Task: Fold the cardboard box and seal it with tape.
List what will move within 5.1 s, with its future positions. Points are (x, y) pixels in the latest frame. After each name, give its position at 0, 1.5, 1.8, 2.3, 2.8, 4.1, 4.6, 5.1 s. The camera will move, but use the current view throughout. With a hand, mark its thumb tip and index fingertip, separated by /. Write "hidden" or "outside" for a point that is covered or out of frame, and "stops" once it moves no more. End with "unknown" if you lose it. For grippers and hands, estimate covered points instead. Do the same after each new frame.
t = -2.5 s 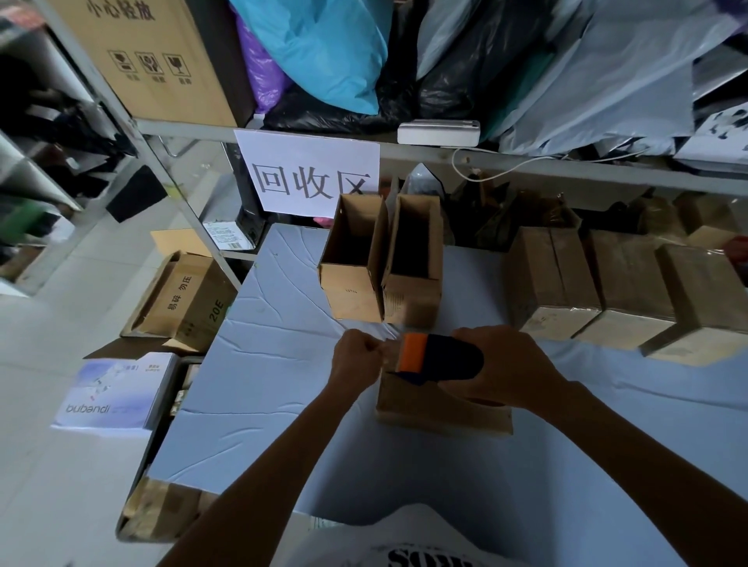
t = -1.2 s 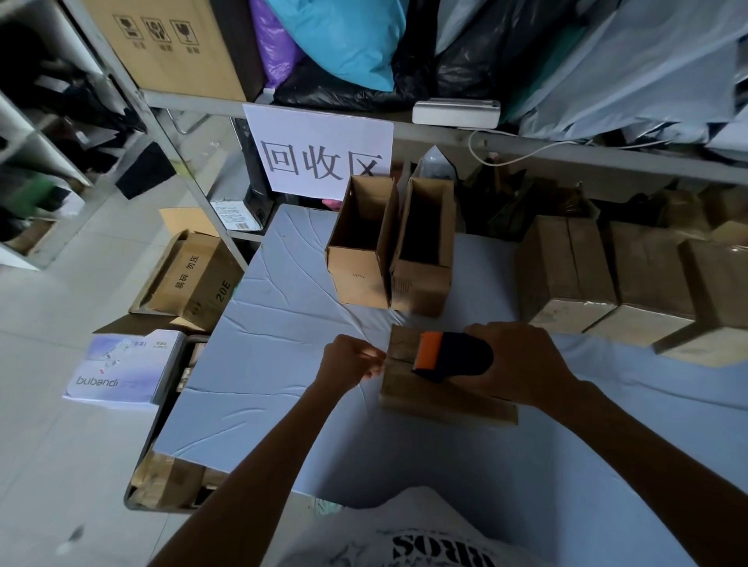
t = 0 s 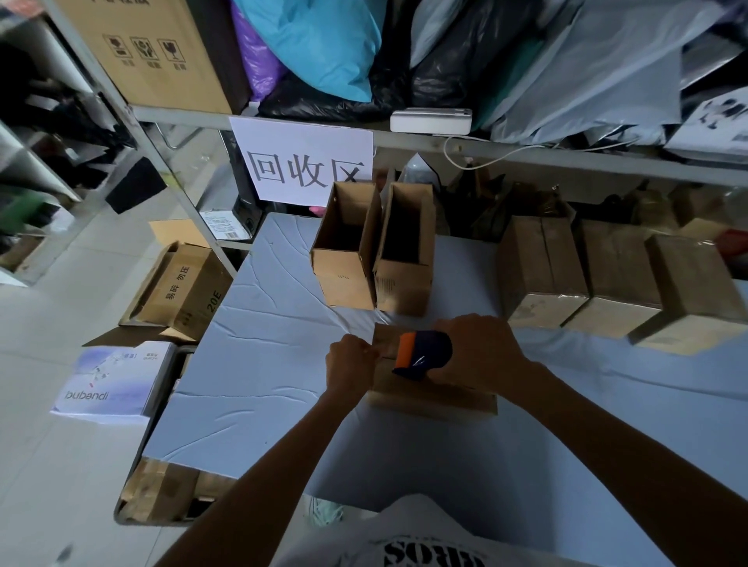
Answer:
small brown cardboard box: (430, 386) (373, 368) (369, 361) (379, 354) (362, 350) stops
orange and blue tape dispenser: (423, 352) (369, 335) (403, 337) (451, 344) (437, 337) (444, 345) (469, 324) (475, 358)
left hand: (369, 346)/(372, 363) (330, 342)/(334, 334) (336, 344)/(343, 328) (340, 338)/(346, 326) (387, 346)/(389, 330) (391, 346)/(389, 338) (382, 345)/(385, 339) (383, 345)/(384, 339)
right hand: (423, 368)/(432, 337) (363, 358)/(379, 319) (399, 356)/(408, 322) (455, 368)/(456, 336) (437, 363)/(441, 332) (448, 362)/(453, 326) (464, 344)/(476, 305) (473, 377)/(468, 359)

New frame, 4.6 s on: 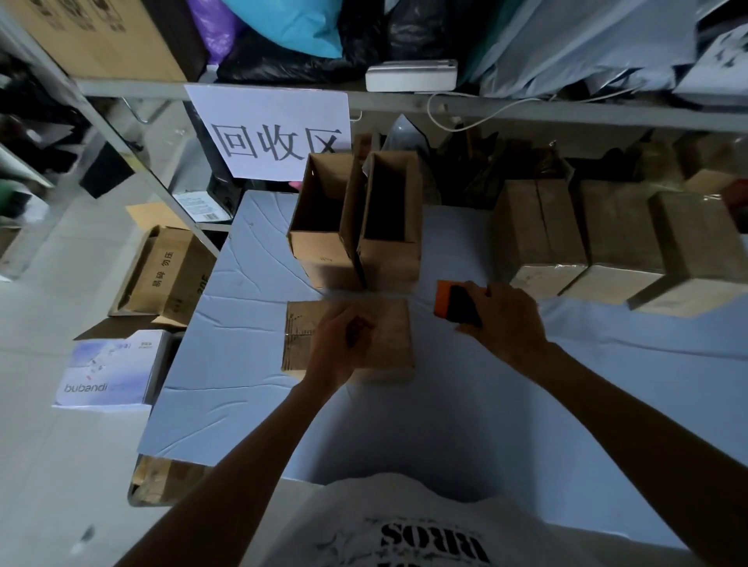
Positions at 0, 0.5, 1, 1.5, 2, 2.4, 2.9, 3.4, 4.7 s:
small brown cardboard box: (349, 340) (348, 340) (349, 340) (349, 339) (346, 340) (350, 338) (354, 367) (378, 385) (378, 385)
orange and blue tape dispenser: (460, 304) (468, 337) (486, 349) (486, 349) (486, 349) (486, 349) (486, 349) (486, 349) (473, 339)
left hand: (370, 330)/(372, 324) (371, 330)/(371, 324) (369, 331)/(371, 325) (324, 328)/(281, 323) (300, 317)/(289, 332) (306, 311)/(290, 330) (358, 331)/(333, 306) (368, 363)/(339, 347) (410, 372)/(367, 323)
right hand: (456, 324)/(468, 281) (466, 356)/(462, 337) (403, 314)/(414, 336) (356, 331)/(387, 325) (376, 330)/(409, 337) (397, 328)/(409, 341) (413, 331)/(403, 325) (415, 321)/(411, 327) (470, 359)/(487, 338)

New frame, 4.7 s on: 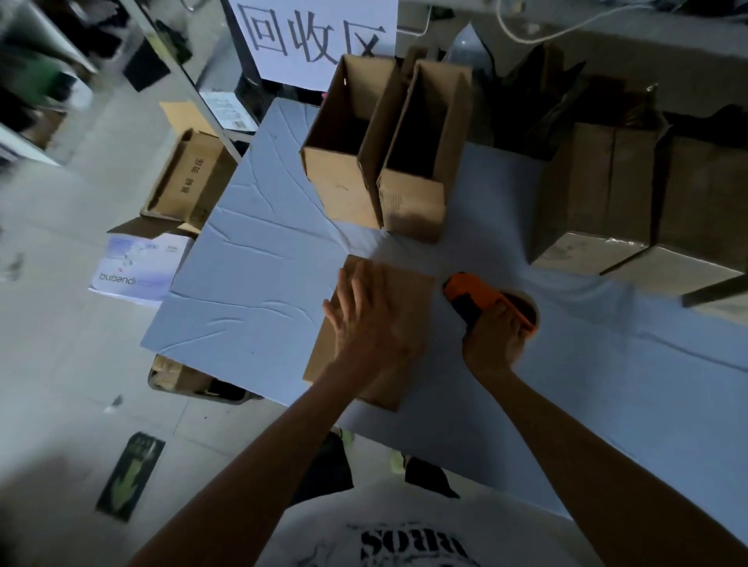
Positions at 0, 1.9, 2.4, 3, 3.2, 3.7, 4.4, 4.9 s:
small brown cardboard box: (372, 332) (354, 330) stops
orange and blue tape dispenser: (486, 304) (449, 287) (459, 273) (519, 292) (522, 295) (520, 294) (518, 295) (504, 308)
left hand: (408, 326)/(373, 265) (391, 266)/(403, 263) (399, 249)/(402, 253) (396, 252)/(392, 250) (401, 259)/(395, 255) (406, 264)/(401, 255) (408, 262)/(407, 251) (419, 309)/(367, 243)
right hand: (479, 325)/(504, 307) (451, 312)/(463, 266) (450, 302)/(471, 261) (502, 319)/(527, 287) (507, 320)/(531, 289) (507, 322)/(532, 290) (506, 320)/(530, 291) (493, 332)/(516, 304)

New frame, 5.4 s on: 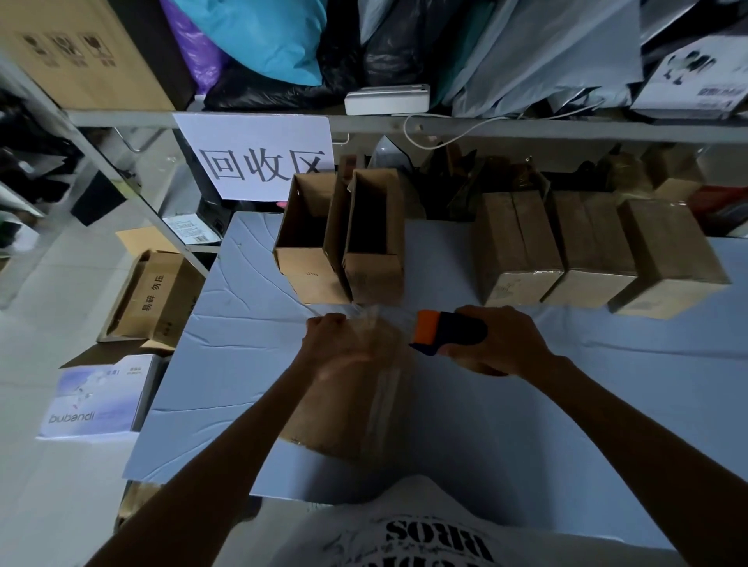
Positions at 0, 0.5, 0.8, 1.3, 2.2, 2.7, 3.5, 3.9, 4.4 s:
small brown cardboard box: (348, 392) (348, 380) (339, 383) (318, 376) (322, 375) (321, 373) (328, 374) (349, 376) (353, 345)
orange and blue tape dispenser: (449, 331) (412, 316) (392, 312) (400, 319) (397, 329) (412, 327) (434, 353) (462, 361) (462, 361)
left hand: (378, 345)/(347, 335) (348, 342)/(336, 313) (390, 340)/(326, 296) (374, 348)/(319, 307) (375, 346)/(317, 305) (376, 343)/(316, 305) (374, 334)/(316, 307) (340, 317)/(315, 300) (327, 331)/(319, 311)
right hand: (442, 348)/(458, 328) (403, 331)/(422, 305) (382, 326)/(406, 301) (395, 335)/(411, 311) (390, 344)/(416, 317) (405, 344)/(423, 323) (425, 361)/(449, 320) (386, 316)/(400, 297) (386, 321)/(399, 300)

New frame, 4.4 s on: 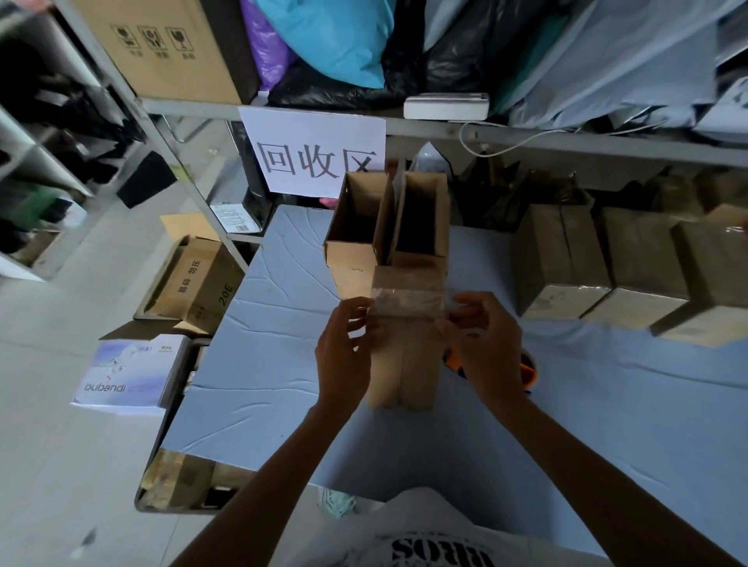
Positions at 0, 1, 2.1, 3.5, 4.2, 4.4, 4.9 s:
small brown cardboard box: (404, 339) (400, 350) (408, 347) (391, 336) (374, 341) (371, 358) (383, 385)
left hand: (378, 324)/(373, 303) (378, 313)/(376, 310) (381, 306)/(370, 290) (338, 283)/(357, 288) (353, 328)/(325, 291) (354, 311)/(330, 296) (368, 352)/(344, 326)
right hand: (438, 319)/(454, 300) (427, 324)/(434, 320) (411, 303)/(430, 302) (419, 297)/(440, 265) (405, 351)/(416, 305) (389, 364)/(419, 303) (408, 390)/(418, 360)

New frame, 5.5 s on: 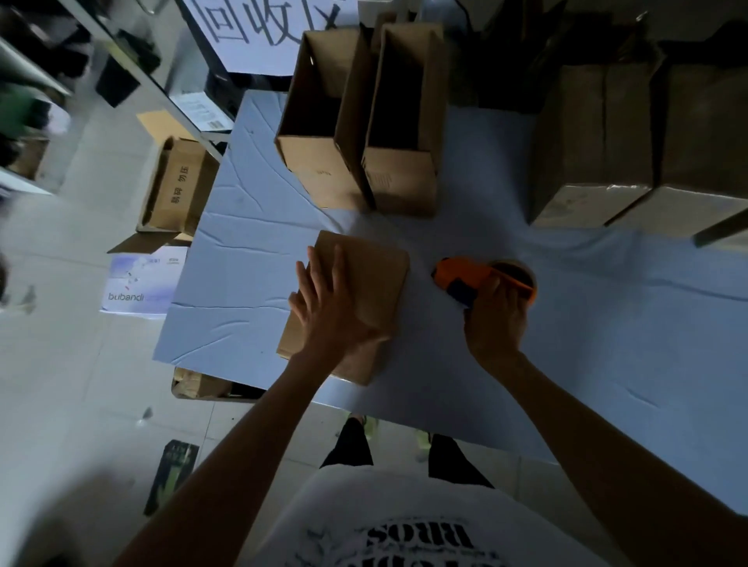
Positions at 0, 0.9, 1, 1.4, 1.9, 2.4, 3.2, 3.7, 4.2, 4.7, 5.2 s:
orange and blue tape dispenser: (484, 283) (570, 309) (567, 312) (554, 279) (519, 261) (510, 282) (526, 262) (530, 265) (521, 256) (517, 260) (516, 273)
left hand: (392, 329)/(336, 248) (438, 288)/(437, 245) (431, 282)/(431, 239) (444, 282)/(461, 238) (422, 249)/(437, 225) (410, 246)/(411, 252) (358, 233)/(360, 235) (384, 240)/(383, 235) (385, 238)/(382, 231) (382, 239)/(382, 224) (409, 275)/(339, 217)
right hand: (475, 304)/(499, 274) (480, 290)/(506, 241) (475, 286)/(501, 242) (480, 285)/(504, 245) (476, 283)/(484, 228) (465, 306)/(477, 247) (490, 288)/(510, 252) (499, 293)/(522, 263) (496, 291)/(520, 265) (492, 294)/(518, 270) (489, 300)/(505, 260)

